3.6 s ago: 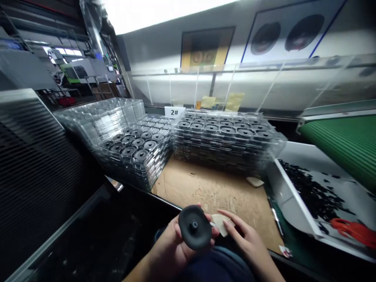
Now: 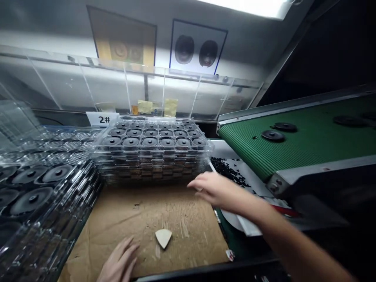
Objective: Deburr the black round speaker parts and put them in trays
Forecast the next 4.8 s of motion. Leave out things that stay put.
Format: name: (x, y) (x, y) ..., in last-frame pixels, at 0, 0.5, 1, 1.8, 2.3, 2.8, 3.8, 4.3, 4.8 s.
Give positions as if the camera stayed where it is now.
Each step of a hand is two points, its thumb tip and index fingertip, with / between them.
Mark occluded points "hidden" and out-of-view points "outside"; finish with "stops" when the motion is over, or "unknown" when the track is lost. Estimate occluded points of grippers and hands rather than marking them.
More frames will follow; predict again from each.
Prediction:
cream wedge-shaped deburring pad: (163, 237) (163, 237) (163, 237) (163, 237) (166, 224) (143, 260) (146, 251) (172, 232) (178, 248)
black round speaker part: (273, 136) (266, 134) (202, 189) (129, 229) (129, 236) (142, 235) (148, 246) (151, 252) (151, 244)
left hand: (133, 261)/(140, 248) (135, 244)/(140, 230) (133, 234)/(140, 225) (122, 245)/(132, 227) (123, 250)/(133, 230) (140, 249)/(142, 230) unknown
right hand: (196, 194)/(190, 188) (259, 120)/(255, 120) (210, 199)/(206, 175) (163, 241)/(160, 224) (165, 222)/(164, 215) (145, 255)/(132, 252) (154, 250)/(140, 255) (173, 226)/(169, 211) (180, 246)/(175, 241)

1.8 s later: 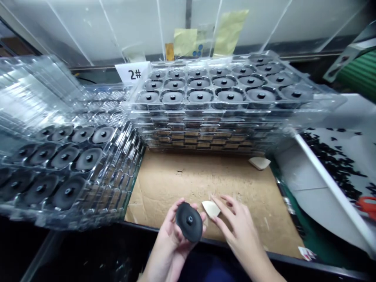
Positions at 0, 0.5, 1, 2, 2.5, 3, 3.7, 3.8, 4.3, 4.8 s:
cream wedge-shaped deburring pad: (211, 209) (214, 198) (215, 270) (224, 270) (232, 217) (229, 224) (230, 235) (231, 238) (209, 219) (256, 249)
black round speaker part: (189, 222) (192, 238) (218, 250) (229, 268) (234, 277) (232, 265) (231, 280) (229, 267) (222, 250) (220, 249)
left hand: (178, 228)/(182, 202) (181, 237)/(184, 206) (204, 245)/(196, 210) unknown
right hand: (215, 218)/(210, 199) (214, 198)/(212, 189) (219, 268)/(200, 259) outside/(217, 277) (235, 213)/(226, 192) (234, 225)/(225, 217) (246, 263)/(215, 253) (240, 246)/(215, 233) (235, 239)/(220, 226) (254, 252)/(240, 233)

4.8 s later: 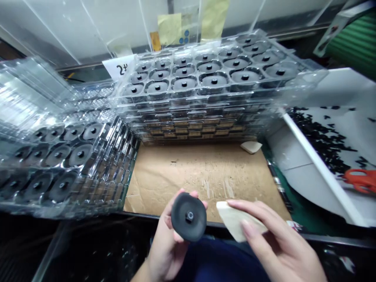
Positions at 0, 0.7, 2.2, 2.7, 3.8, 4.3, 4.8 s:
cream wedge-shaped deburring pad: (235, 220) (233, 226) (229, 229) (196, 224) (232, 203) (206, 230) hidden
black round speaker part: (189, 217) (195, 225) (198, 243) (198, 229) (200, 229) (206, 246) (201, 226)
left hand: (184, 236)/(183, 194) (189, 240)/(191, 198) (185, 260)/(196, 209) (186, 247)/(193, 204) (196, 231)/(203, 204) (213, 239)/(221, 229) (189, 242)/(199, 200)
right hand: (232, 223)/(221, 208) (237, 230)/(223, 217) (224, 227)/(216, 218) (225, 244)/(198, 232) (230, 211)/(217, 201) (223, 244)/(204, 251) unknown

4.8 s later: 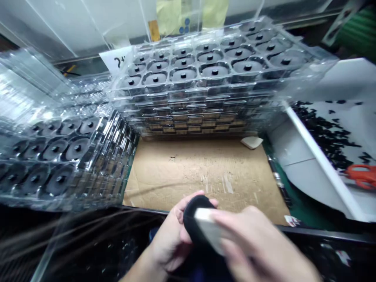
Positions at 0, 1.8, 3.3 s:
black round speaker part: (199, 219) (199, 234) (194, 225)
left hand: (187, 235)/(198, 194) (199, 243)/(211, 216) (186, 240)/(197, 203)

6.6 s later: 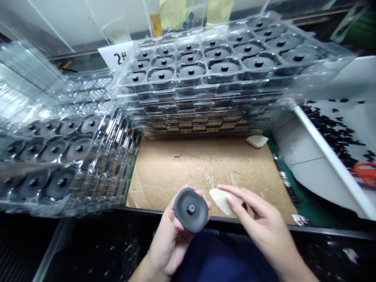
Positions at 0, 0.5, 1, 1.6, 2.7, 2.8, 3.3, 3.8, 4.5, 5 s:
cream wedge-shaped deburring pad: (222, 201) (229, 193) (219, 191) (219, 191) (219, 191) (219, 191) (216, 191) (219, 182) (200, 216) (205, 201)
black round speaker part: (191, 210) (201, 215) (212, 221) (218, 229) (222, 228) (220, 232) (196, 204) (184, 199) (188, 208) (187, 204)
left hand: (183, 218)/(187, 190) (191, 223)/(195, 188) (217, 240)/(168, 183) (228, 257)/(197, 191) (197, 209)/(213, 220) (195, 206)/(219, 219) (183, 200)/(199, 194) (176, 201)/(181, 188) (189, 215)/(180, 189) (189, 219)/(177, 188)
right hand: (221, 202)/(212, 193) (232, 190)/(222, 183) (243, 217)/(235, 206) (231, 238)/(221, 226) (225, 204)/(212, 201) (219, 209)/(209, 208) (216, 196)/(211, 184) (220, 182)/(216, 175) (209, 216)/(197, 209) (208, 212)/(198, 205)

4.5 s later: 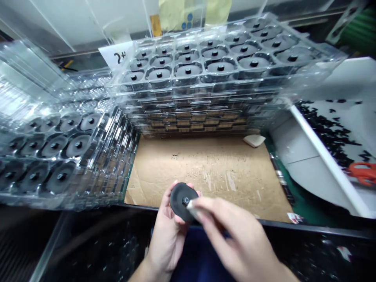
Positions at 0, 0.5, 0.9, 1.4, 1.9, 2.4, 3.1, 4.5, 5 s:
cream wedge-shaped deburring pad: (196, 209) (200, 196) (187, 219) (191, 201) (197, 201) (227, 202) (191, 193) (234, 200) (207, 207)
black round speaker part: (184, 202) (183, 198) (184, 200) (180, 194) (193, 200) (190, 198) (199, 208) (210, 225) (212, 237)
left hand: (184, 209)/(177, 185) (184, 212)/(174, 183) (189, 211)/(175, 183) (185, 205)/(172, 179) (194, 215)/(184, 182) (185, 212)/(184, 180) (198, 214)/(197, 190) (199, 228)/(206, 198) (207, 235)/(216, 215)
right hand: (204, 210)/(193, 202) (203, 205)/(194, 199) (201, 211)/(189, 204) (199, 211)/(187, 206) (216, 212)/(201, 207) (227, 199)/(221, 196) (215, 214)/(196, 199) (245, 206)/(232, 194) (213, 215)/(193, 218)

